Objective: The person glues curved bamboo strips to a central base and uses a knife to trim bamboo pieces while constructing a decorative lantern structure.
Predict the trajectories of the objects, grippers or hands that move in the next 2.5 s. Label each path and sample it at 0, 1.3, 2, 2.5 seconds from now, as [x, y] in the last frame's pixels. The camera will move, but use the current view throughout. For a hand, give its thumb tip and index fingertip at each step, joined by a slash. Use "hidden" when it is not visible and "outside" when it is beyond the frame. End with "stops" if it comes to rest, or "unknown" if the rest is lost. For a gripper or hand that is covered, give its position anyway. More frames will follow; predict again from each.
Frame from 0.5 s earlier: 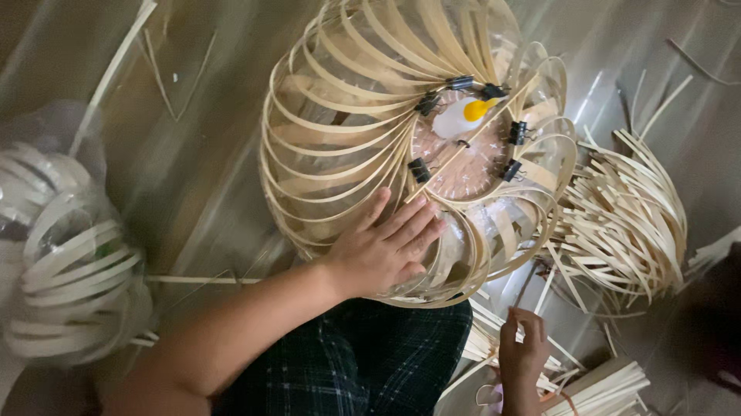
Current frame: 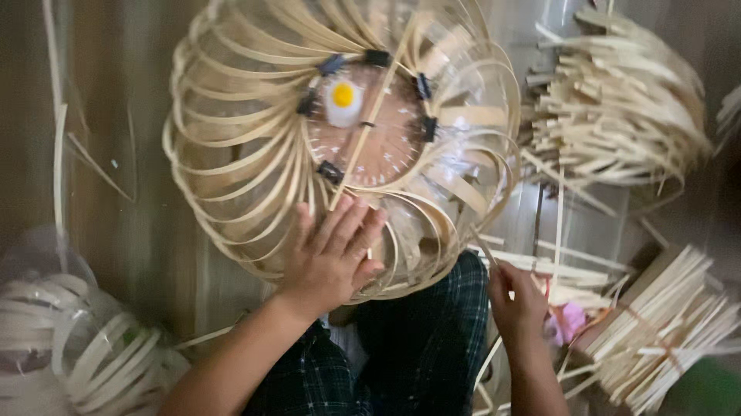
thin curved bamboo strip: [484, 248] [405, 201] [374, 194] hidden
left hand: [384, 264]/[381, 213] [387, 258]/[383, 210] [382, 253]/[377, 202] [384, 252]/[377, 198]
right hand: [493, 273]/[501, 266] [424, 228]/[415, 209] [391, 205]/[383, 194] [374, 159]/[383, 124]

